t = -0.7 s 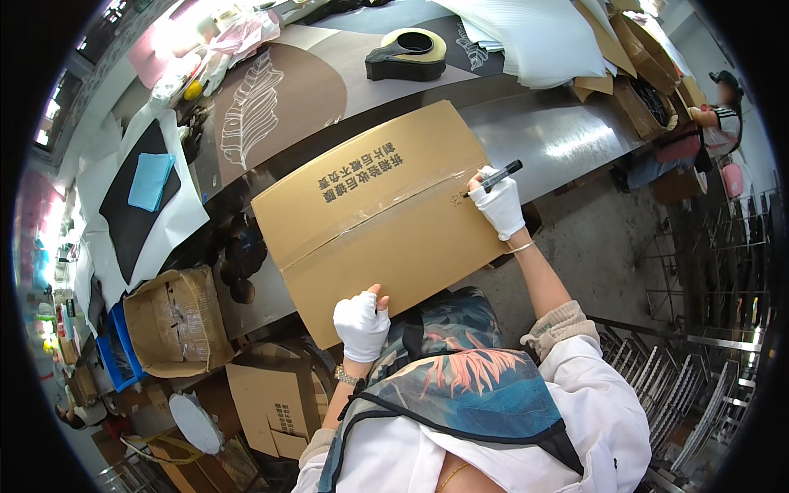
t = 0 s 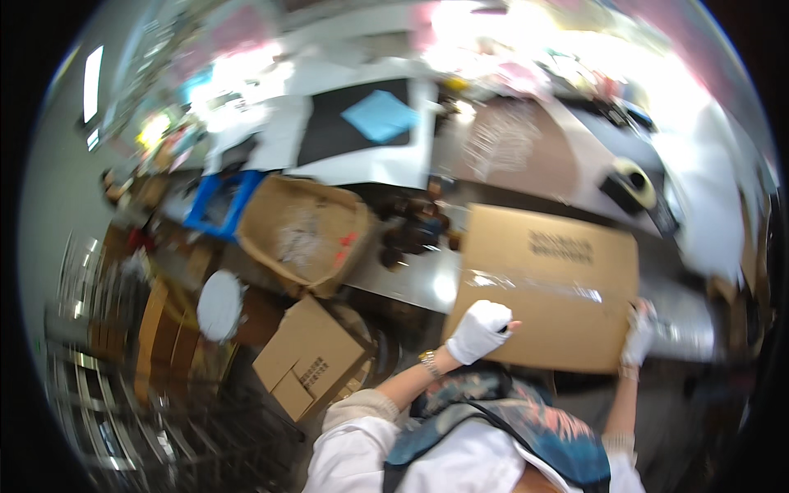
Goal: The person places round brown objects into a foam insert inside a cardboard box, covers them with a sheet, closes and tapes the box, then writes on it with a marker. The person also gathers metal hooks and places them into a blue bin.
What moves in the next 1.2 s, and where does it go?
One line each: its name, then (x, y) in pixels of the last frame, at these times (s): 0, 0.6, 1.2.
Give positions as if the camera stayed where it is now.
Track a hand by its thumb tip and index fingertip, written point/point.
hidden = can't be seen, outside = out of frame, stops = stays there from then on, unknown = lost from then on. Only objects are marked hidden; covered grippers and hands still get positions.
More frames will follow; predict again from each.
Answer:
taped cardboard box: (546, 290) (553, 291) (548, 340)
black marker: (648, 319) (520, 396) hidden
left hand: (511, 319)/(498, 322) (470, 208)/(483, 220) (461, 384)/(470, 382)
right hand: (641, 307)/(636, 303) (513, 384)/(496, 387) (586, 406)/(578, 397)

